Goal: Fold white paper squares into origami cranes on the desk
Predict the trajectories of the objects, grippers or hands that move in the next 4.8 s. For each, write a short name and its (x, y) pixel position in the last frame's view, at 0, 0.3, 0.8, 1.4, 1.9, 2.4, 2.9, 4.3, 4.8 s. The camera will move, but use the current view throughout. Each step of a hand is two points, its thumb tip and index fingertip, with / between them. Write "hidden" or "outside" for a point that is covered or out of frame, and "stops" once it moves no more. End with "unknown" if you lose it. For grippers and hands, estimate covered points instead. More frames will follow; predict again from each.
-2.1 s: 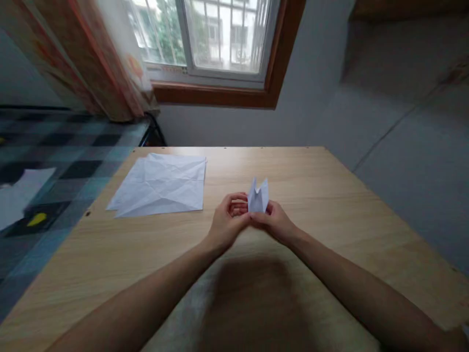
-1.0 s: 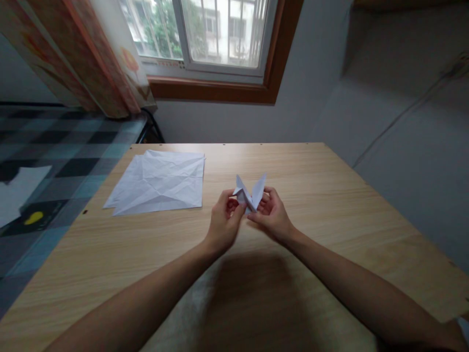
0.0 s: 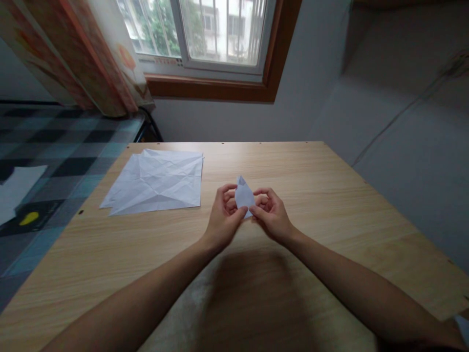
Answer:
white creased origami paper sheet: (244, 197) (248, 191) (251, 205) (250, 207) (252, 209) (250, 204) (251, 202) (252, 207) (247, 204)
left hand: (249, 209)/(236, 189) (248, 209)/(242, 202) (246, 211)/(247, 210) (245, 210)/(241, 193) (245, 204)/(242, 207) (234, 196)/(223, 198) (250, 207)/(238, 193) (248, 206)/(246, 201) (255, 214)/(246, 213)
right hand: (249, 208)/(255, 197) (251, 204)/(257, 197) (251, 207)/(259, 199) (249, 205)/(252, 204) (248, 208)/(252, 208) (254, 204)/(258, 199) (253, 200)/(258, 198) (252, 206)/(251, 202) (250, 205)/(251, 204)

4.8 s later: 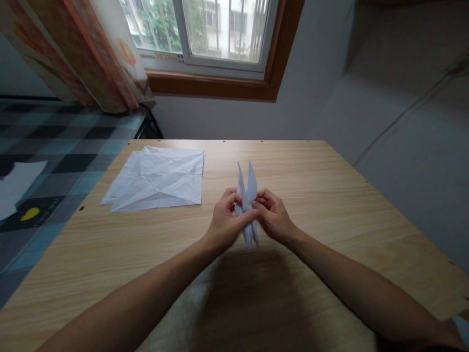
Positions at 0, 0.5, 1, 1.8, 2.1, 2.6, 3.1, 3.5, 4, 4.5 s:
left hand: (256, 212)/(247, 211) (249, 202)/(237, 190) (246, 211)/(247, 202) (248, 209)/(250, 208) (249, 212)/(251, 210) (243, 205)/(244, 198) (244, 200)/(239, 192) (244, 201)/(247, 192) (248, 203)/(242, 200) (244, 199)/(235, 200)
right hand: (251, 203)/(252, 202) (255, 202)/(255, 197) (253, 209)/(252, 193) (249, 210)/(249, 205) (241, 217)/(249, 210) (256, 202)/(263, 206) (252, 204)/(255, 199) (258, 199)/(253, 199) (256, 202)/(251, 205) (251, 204)/(255, 209)

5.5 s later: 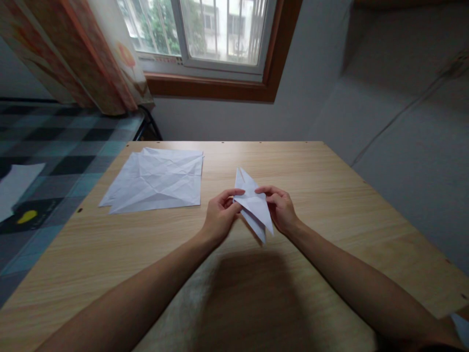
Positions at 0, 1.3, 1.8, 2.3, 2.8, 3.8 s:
white creased origami paper sheet: (251, 203) (243, 202) (247, 200) (247, 212) (254, 205) (253, 198)
left hand: (244, 205)/(243, 194) (245, 204)/(234, 193) (249, 204)/(246, 199) (242, 202)/(238, 195) (244, 203)/(235, 194) (235, 202)/(238, 195)
right hand: (266, 201)/(258, 193) (261, 201)/(256, 197) (252, 205)/(261, 195) (254, 205)/(263, 194) (257, 207)/(256, 193) (260, 197)/(259, 198)

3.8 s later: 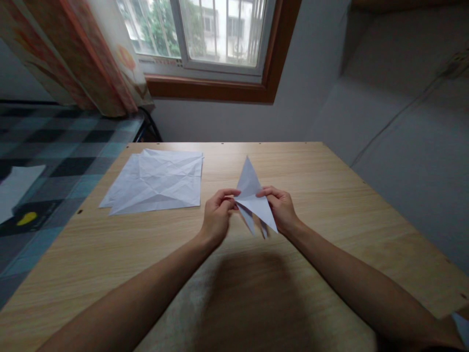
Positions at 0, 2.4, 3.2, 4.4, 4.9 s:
white creased origami paper sheet: (253, 198) (252, 197) (264, 202) (246, 199) (246, 190)
left hand: (235, 202)/(238, 196) (233, 192)/(230, 191) (251, 213)/(268, 209) (218, 176)/(227, 182) (222, 183)/(212, 179)
right hand: (260, 198)/(259, 198) (266, 191)/(271, 193) (275, 182)/(284, 190) (273, 195)/(260, 192) (268, 179)/(277, 177)

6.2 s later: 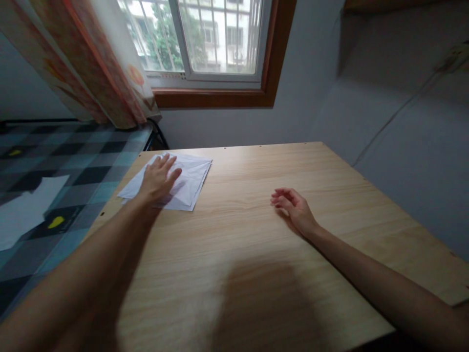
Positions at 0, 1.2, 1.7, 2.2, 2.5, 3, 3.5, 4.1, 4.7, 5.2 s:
white creased origami paper sheet: (172, 181) (172, 181) (172, 181) (185, 179) (245, 187) (256, 208) (257, 214) (256, 212) (259, 212) (260, 206)
left hand: (182, 167)/(175, 158) (224, 238)/(230, 213) (187, 207)/(183, 192) (196, 185)/(200, 187) (221, 172)/(229, 175) (229, 220)/(229, 192) (226, 269)/(239, 223) (225, 261)/(241, 216) (229, 213)/(231, 219) (259, 220)/(259, 197)
right hand: (280, 197)/(278, 193) (273, 254)/(261, 223) (273, 242)/(265, 224) (272, 233)/(269, 212) (271, 235)/(267, 227) (272, 231)/(256, 226) (287, 230)/(270, 220) (294, 220)/(282, 223) (283, 220)/(279, 214) (255, 224)/(254, 192)

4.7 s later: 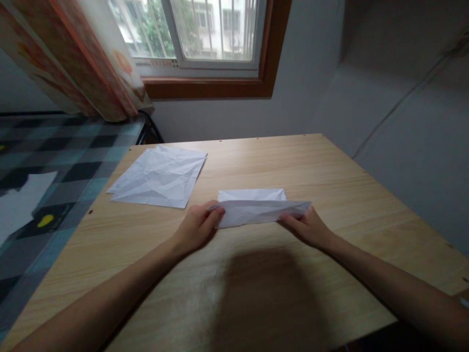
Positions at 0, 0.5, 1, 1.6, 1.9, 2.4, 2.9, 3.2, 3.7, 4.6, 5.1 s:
white creased origami paper sheet: (254, 208) (255, 202) (257, 206) (243, 202) (236, 198) (230, 202) (232, 202) (232, 202) (229, 199) (251, 209) (247, 206)
left hand: (222, 209)/(225, 215) (255, 216)/(254, 192) (238, 217)/(234, 192) (252, 225)/(247, 222) (243, 212)/(246, 203) (244, 216)/(248, 196) (244, 218)/(246, 197) (248, 223)/(246, 207) (250, 219)/(242, 221) (238, 193)/(231, 176) (243, 215)/(246, 196)
right hand: (279, 215)/(275, 209) (250, 220)/(249, 187) (280, 230)/(276, 198) (267, 224)/(259, 220) (265, 207)/(259, 197) (248, 224)/(245, 196) (269, 229)/(264, 201) (271, 213)/(270, 212) (270, 211)/(272, 216) (267, 218)/(254, 213) (269, 218)/(262, 218)

